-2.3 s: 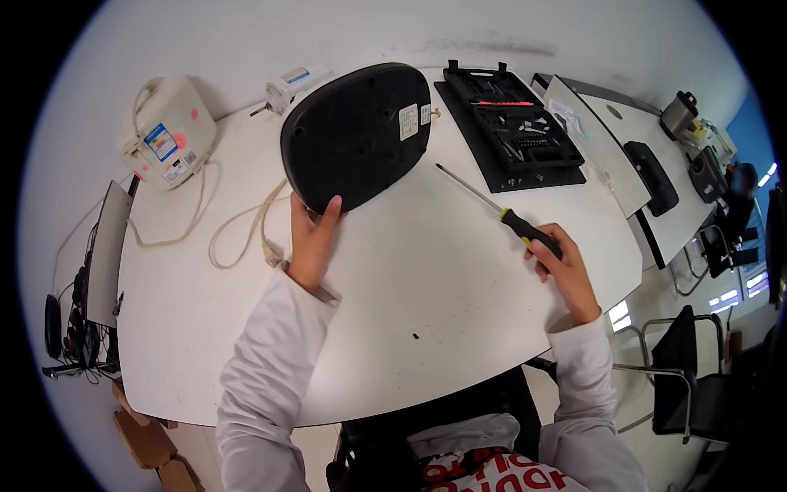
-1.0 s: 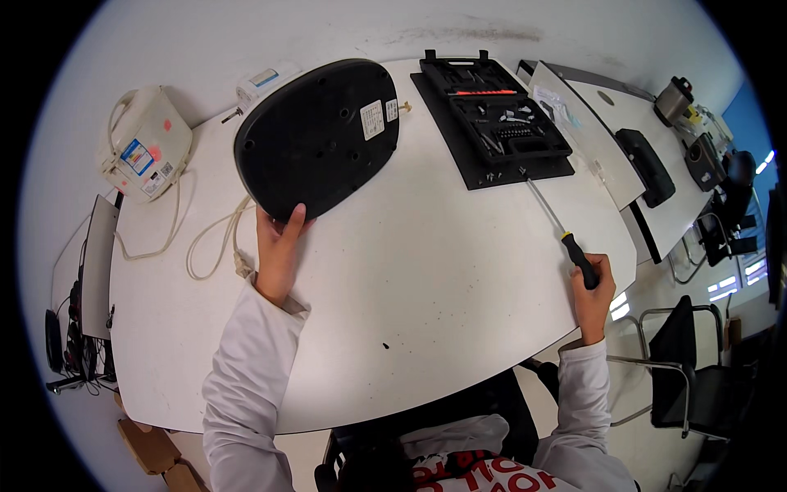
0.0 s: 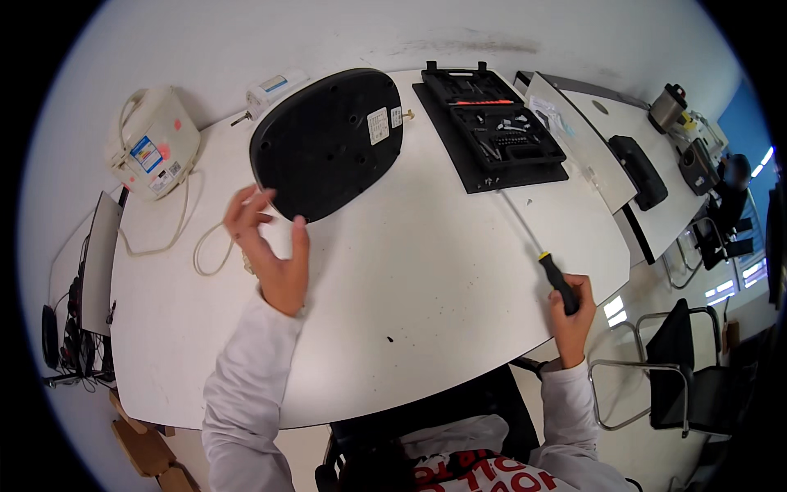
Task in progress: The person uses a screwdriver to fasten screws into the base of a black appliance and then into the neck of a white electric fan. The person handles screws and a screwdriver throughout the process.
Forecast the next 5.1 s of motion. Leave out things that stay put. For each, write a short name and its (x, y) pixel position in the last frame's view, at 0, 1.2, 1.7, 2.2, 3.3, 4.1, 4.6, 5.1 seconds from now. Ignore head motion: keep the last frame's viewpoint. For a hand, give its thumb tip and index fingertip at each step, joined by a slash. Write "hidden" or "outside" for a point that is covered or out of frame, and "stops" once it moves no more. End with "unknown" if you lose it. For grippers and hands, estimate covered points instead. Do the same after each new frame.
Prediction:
black and yellow screwdriver: (545, 258) (444, 299) (445, 302) (441, 294) (428, 241) (423, 240) (422, 235) (416, 234)
small silver screw: (500, 191) (354, 240) (354, 241) (352, 233) (356, 192) (356, 191) hidden hidden
left hand: (296, 219)/(263, 189) (345, 236)/(352, 234) (345, 236)/(358, 236) (344, 234)/(360, 229) (311, 225)/(290, 196) (308, 204)/(287, 183) stops
right hand: (556, 293)/(564, 281) (472, 333)/(478, 310) (470, 336)/(479, 310) (465, 330)/(476, 299) (451, 273)/(461, 249) (450, 281)/(467, 254) (455, 273)/(467, 240) (445, 271)/(460, 242)

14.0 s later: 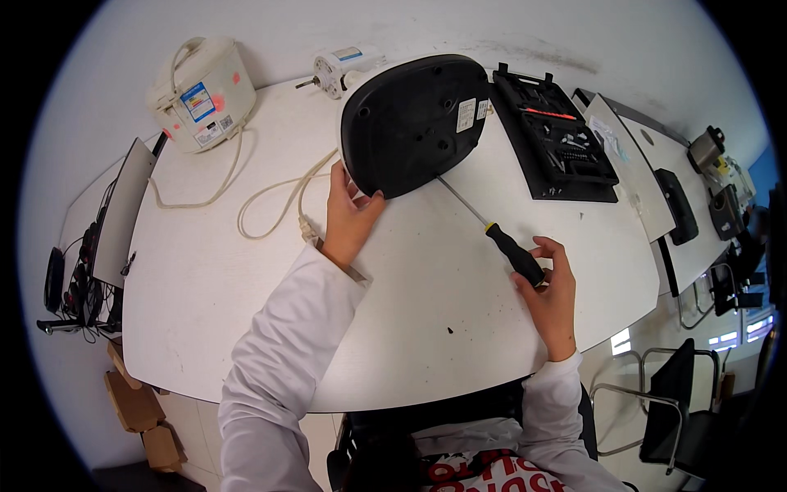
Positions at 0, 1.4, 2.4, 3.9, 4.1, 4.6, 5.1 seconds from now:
black and yellow screwdriver: (492, 229) (495, 226) (491, 229) (488, 231) (489, 233) (652, 257) (601, 198)
right hand: (518, 275)/(541, 238) (533, 253)/(535, 246) (538, 247)/(519, 251) (509, 259)/(505, 250) (510, 266)/(506, 252) (631, 259)/(632, 236) (591, 209)/(598, 208)

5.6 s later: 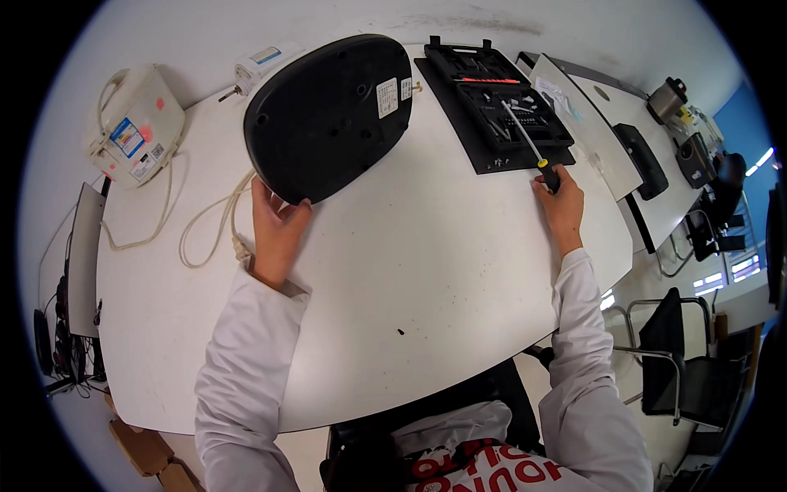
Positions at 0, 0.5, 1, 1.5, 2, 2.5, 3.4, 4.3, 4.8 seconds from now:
black and yellow screwdriver: (544, 165) (583, 168) (428, 218) (430, 216) (457, 179) (464, 188) (460, 191) (452, 210) (463, 208)
small silver screw: (534, 182) (500, 193) (451, 210) (384, 234) (344, 212) (337, 209) (330, 210) (321, 201) (308, 184)
left hand: (307, 201)/(280, 167) (292, 197)/(241, 163) (387, 242)/(400, 243) (376, 236)/(391, 238) (347, 220)/(341, 208) (342, 213)/(337, 203) (336, 211)/(334, 201) (327, 204)/(331, 196) (311, 206)/(284, 173)
right hand: (536, 182)/(547, 178) (547, 169)/(557, 178) (390, 239)/(413, 233) (393, 240)/(410, 233) (479, 197)/(470, 174) (489, 195)/(475, 176) (486, 199)/(470, 177) (477, 224)/(475, 195) (502, 223)/(501, 196)

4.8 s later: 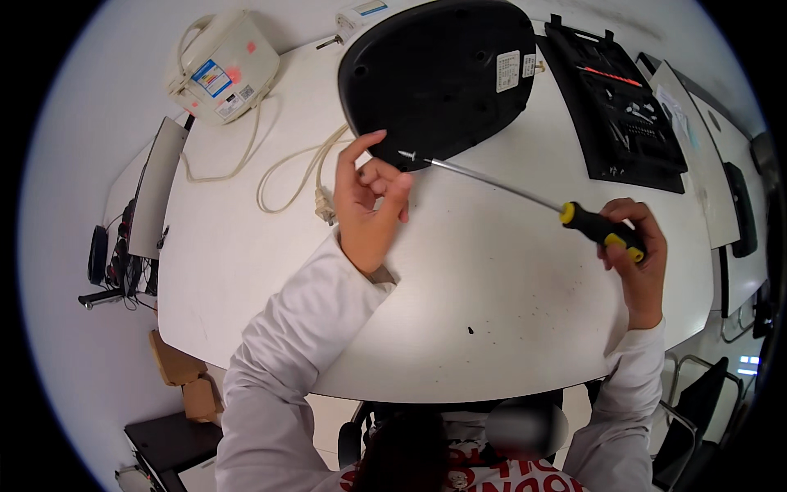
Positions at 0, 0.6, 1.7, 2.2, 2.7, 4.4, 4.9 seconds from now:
black and yellow screwdriver: (571, 215) (543, 234) (526, 229) (511, 251) (533, 242) (520, 246) (513, 248)
small silver screw: (407, 155) (420, 177) (430, 169) hidden hidden hidden hidden
left hand: (407, 173)/(382, 132) (390, 152)/(365, 122) (416, 151)/(391, 126) (428, 152)/(406, 132) (434, 148)/(409, 131) (438, 178)/(401, 126) (436, 177)/(401, 125)
right hand: (607, 246)/(612, 213) (575, 270)/(606, 252) (555, 273)/(579, 262) (530, 313)/(551, 288) (552, 299)/(575, 276) (544, 312)/(581, 269) (547, 317)/(580, 275)

